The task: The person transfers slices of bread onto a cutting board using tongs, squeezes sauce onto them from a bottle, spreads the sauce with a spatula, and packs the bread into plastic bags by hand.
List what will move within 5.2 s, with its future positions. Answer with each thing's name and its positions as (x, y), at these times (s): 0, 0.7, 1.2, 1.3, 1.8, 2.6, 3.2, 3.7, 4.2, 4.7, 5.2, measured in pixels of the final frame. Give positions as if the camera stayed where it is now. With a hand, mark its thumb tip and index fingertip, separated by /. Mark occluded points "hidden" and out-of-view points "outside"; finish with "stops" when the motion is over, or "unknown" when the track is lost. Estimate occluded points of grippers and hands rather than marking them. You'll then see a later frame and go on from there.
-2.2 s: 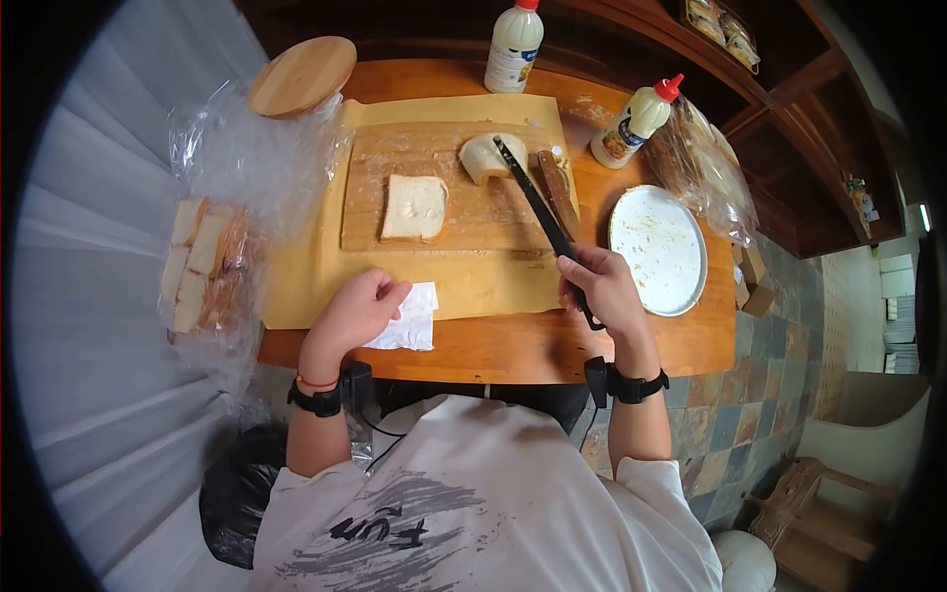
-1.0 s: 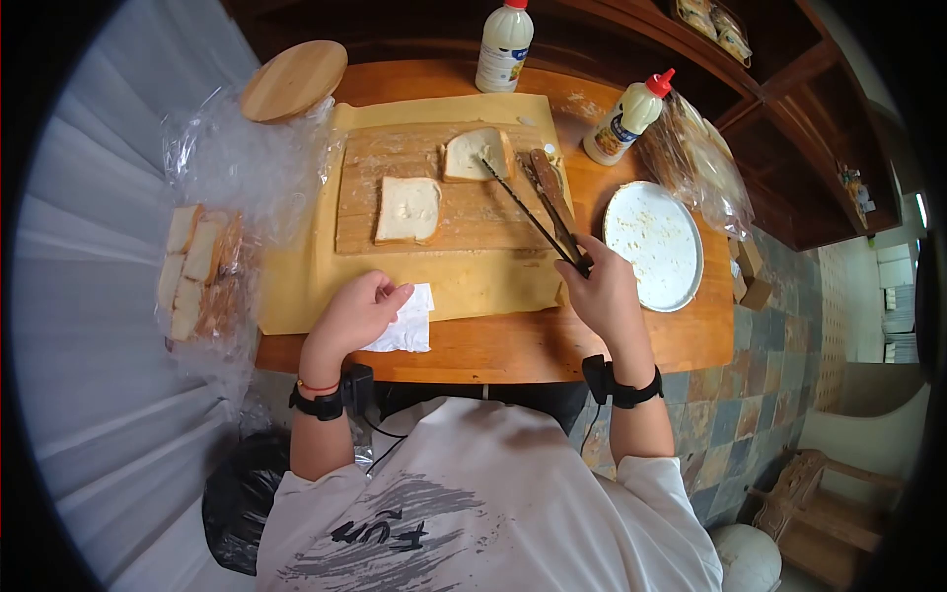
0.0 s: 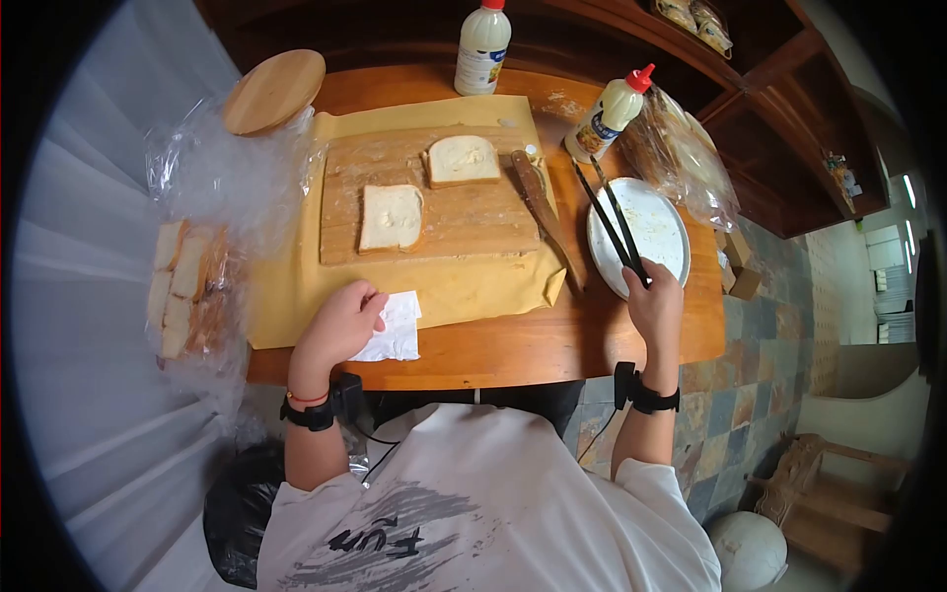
black tongs: (613, 222) (648, 248) stops
sauce squeeze bottle with red cap: (607, 117) (607, 117) (599, 111) (595, 111) (640, 159) (540, 159) (508, 76) (488, 87) (489, 91) (504, 88) (483, 91)
left hand: (387, 296)/(377, 309) (363, 300)/(375, 306) (364, 307)/(370, 309) (364, 303)/(372, 307) (372, 297)/(378, 309) (508, 188)/(520, 108) (482, 129)/(470, 82) (465, 122)/(456, 94) (468, 123)/(456, 99) (482, 131)/(473, 103) (463, 132)/(447, 105)
right hand: (628, 270)/(639, 263) (652, 216)/(660, 211) (600, 111)/(616, 109) (604, 106)/(615, 107) (657, 113)/(637, 109) (554, 133)/(516, 122) (492, 131)/(507, 100) (478, 136)/(493, 116) (487, 131)/(498, 112) (495, 135)/(507, 116) (479, 137)/(485, 119)

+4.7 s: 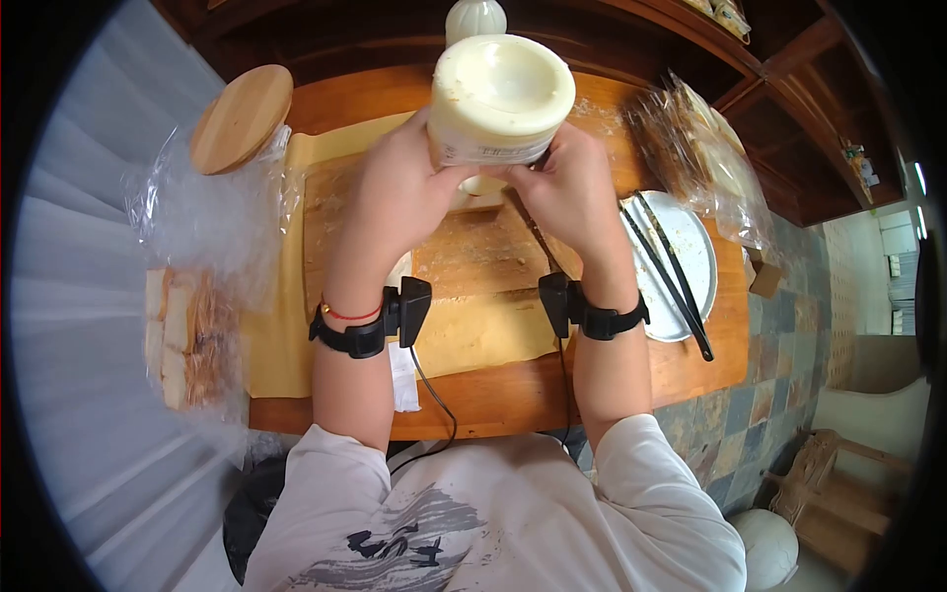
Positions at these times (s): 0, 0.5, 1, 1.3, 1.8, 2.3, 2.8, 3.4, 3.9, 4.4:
sauce squeeze bottle with red cap: (497, 107) (467, 113) (476, 90) (494, 105) (523, 128) (609, 109) (603, 129) (608, 116) stops
wooden spatula: (559, 243) (559, 243) (559, 243) (559, 243) (559, 243) (559, 243) (559, 243) (559, 243) (562, 236) (491, 250)
left hand: (475, 159)/(462, 122) (451, 161)/(430, 126) (480, 150)/(454, 110) (480, 127)/(444, 80) (465, 101)/(490, 86) (491, 130)/(499, 135) (478, 132)/(481, 132) (354, 96)/(356, 109) (159, 275)/(220, 328) (384, 377)/(378, 377)
right hand: (491, 163)/(506, 135) (471, 166)/(478, 142) (497, 157)/(520, 97) (517, 137)/(543, 72) (564, 147)/(552, 97) (614, 130)/(627, 107) (611, 137)/(621, 130) (587, 280)/(611, 273) (583, 281)/(594, 275) (536, 269)/(521, 240)

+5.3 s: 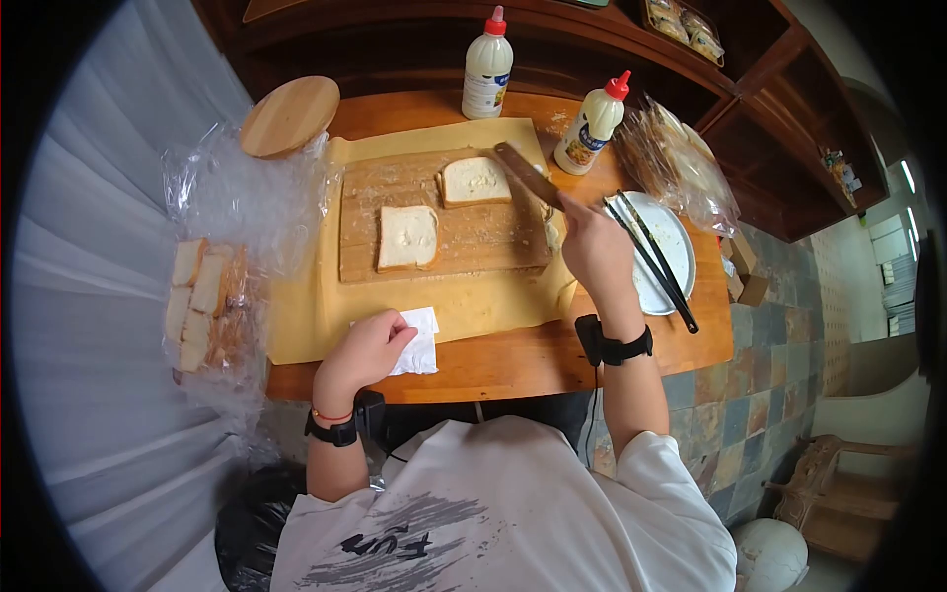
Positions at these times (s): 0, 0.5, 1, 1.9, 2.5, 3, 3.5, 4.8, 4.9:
black tongs: (653, 259) (653, 259) (653, 259) (653, 259) (653, 259) (653, 259) (653, 259) (689, 256) (703, 279)
wooden spatula: (545, 188) (553, 194) (560, 200) (546, 200) (535, 196) (521, 199) (558, 211) (556, 190) (556, 190)
left hand: (413, 333)/(402, 335) (413, 332)/(401, 336) (413, 331)/(400, 336) (413, 331)/(400, 336) (412, 331)/(400, 336) (412, 331)/(400, 336) (413, 331)/(400, 336) (685, 244)/(667, 232) (702, 232)/(689, 218)
right hand: (573, 218)/(563, 200) (582, 222)/(573, 204) (592, 229)/(580, 212) (578, 228)/(566, 211) (565, 223)/(554, 205) (560, 228)/(549, 210) (584, 241)/(576, 225) (699, 303)/(706, 297) (717, 323)/(725, 312)

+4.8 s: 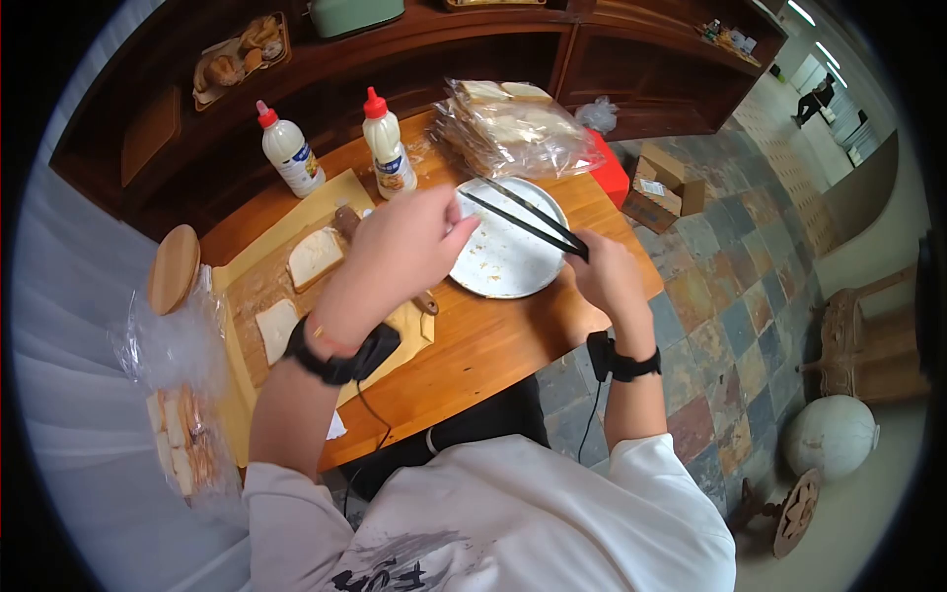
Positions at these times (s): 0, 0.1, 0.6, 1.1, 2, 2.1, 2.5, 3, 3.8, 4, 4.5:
black tongs: (530, 219) (557, 233) (614, 227) (579, 193) (566, 166) (562, 164) (597, 174) (615, 219) (585, 202) (582, 186) (571, 167)
left hand: (469, 225)/(445, 225) (505, 194)/(485, 188) (525, 147)/(519, 145) (531, 138)/(525, 137) (531, 121)/(526, 124) (530, 118)/(525, 120) (503, 91)/(498, 91) (526, 136)/(509, 131) (515, 110)/(511, 113) (516, 94)/(511, 98) (510, 103)/(503, 105)
right hand: (569, 260)/(578, 248) (601, 270)/(609, 252) (645, 272)/(650, 256) (601, 228)/(603, 224) (574, 174)/(570, 191) (573, 167)/(566, 185) (615, 184)/(600, 197) (644, 247)/(636, 262) (606, 228)/(595, 240) (601, 212)/(590, 226) (590, 182)/(575, 193)

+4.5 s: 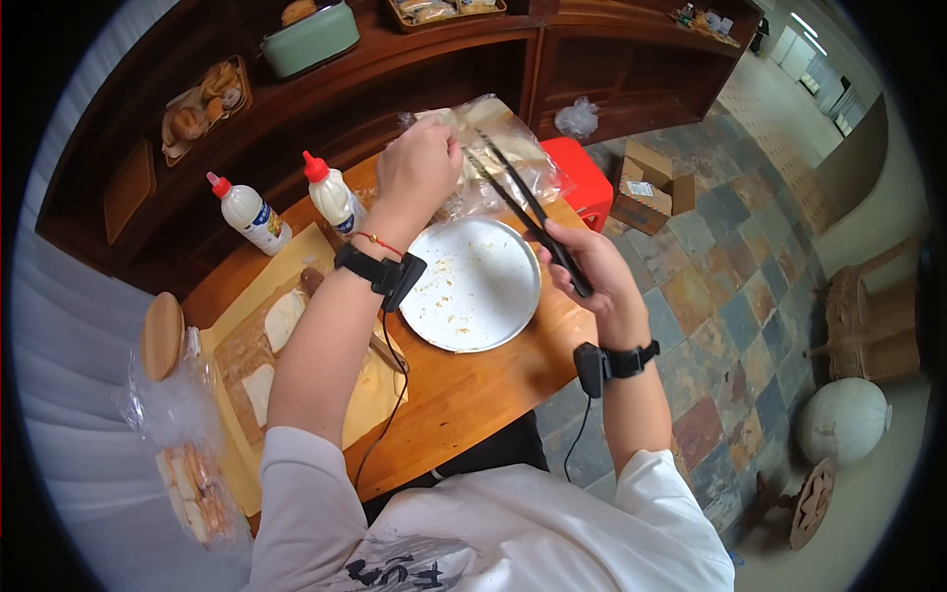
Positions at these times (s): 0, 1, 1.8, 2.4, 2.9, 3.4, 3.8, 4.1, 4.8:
black tongs: (527, 210) (480, 161) (504, 177) (504, 177) (513, 176) (558, 223) (610, 275) (591, 299) (380, 397)
clear plastic bag of sliced bread: (485, 157) (456, 146) (464, 160) (475, 153) (475, 155) (475, 156) (475, 159) (459, 168) (429, 180)
slice of white bread: hidden hidden hidden hidden (486, 145) (493, 158) (557, 191) (526, 211) (313, 357)
left hand: (454, 144)/(448, 147) (468, 164)/(462, 171) (421, 138)/(419, 165) (421, 123)/(424, 131) (411, 122)/(409, 133) (398, 121)/(399, 131) (421, 126)/(419, 134) (437, 149)/(439, 159) (214, 418)/(222, 423)
right hand: (551, 224)/(535, 238) (485, 161)/(482, 169) (519, 183)/(511, 195) (522, 187)/(514, 199) (535, 188)/(524, 201) (588, 242)/(575, 256) (634, 306)/(613, 311) (619, 337)/(598, 344) (422, 420)/(418, 430)

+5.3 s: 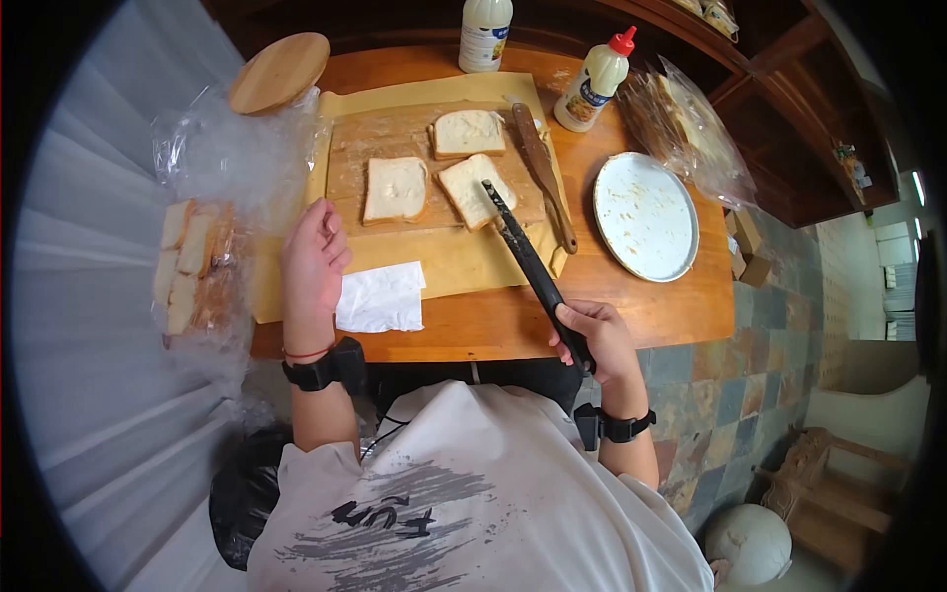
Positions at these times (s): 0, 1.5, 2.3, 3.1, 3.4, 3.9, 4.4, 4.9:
black tongs: (534, 269) (584, 274) (655, 219) hidden hidden (668, 199) stops
sauce squeeze bottle with red cap: (593, 84) (593, 84) (593, 84) (593, 82) (609, 85) (559, 138) (557, 81) (524, 115)
slice of white bread: (476, 191) (498, 191) stops
left hand: (321, 202)/(329, 212) (339, 198)/(347, 207) (355, 141)/(366, 153) (414, 30)/(427, 36) (425, 29)/(438, 36) (517, 162)/(558, 82) (530, 136)/(507, 103) (507, 164)/(506, 117)
right hand: (562, 307)/(551, 321) (610, 318)/(606, 329) (664, 268)/(677, 262) (582, 86)/(595, 87) (618, 81)/(624, 86) (575, 84)/(553, 90) (582, 108)/(557, 93) (510, 172)/(518, 118)

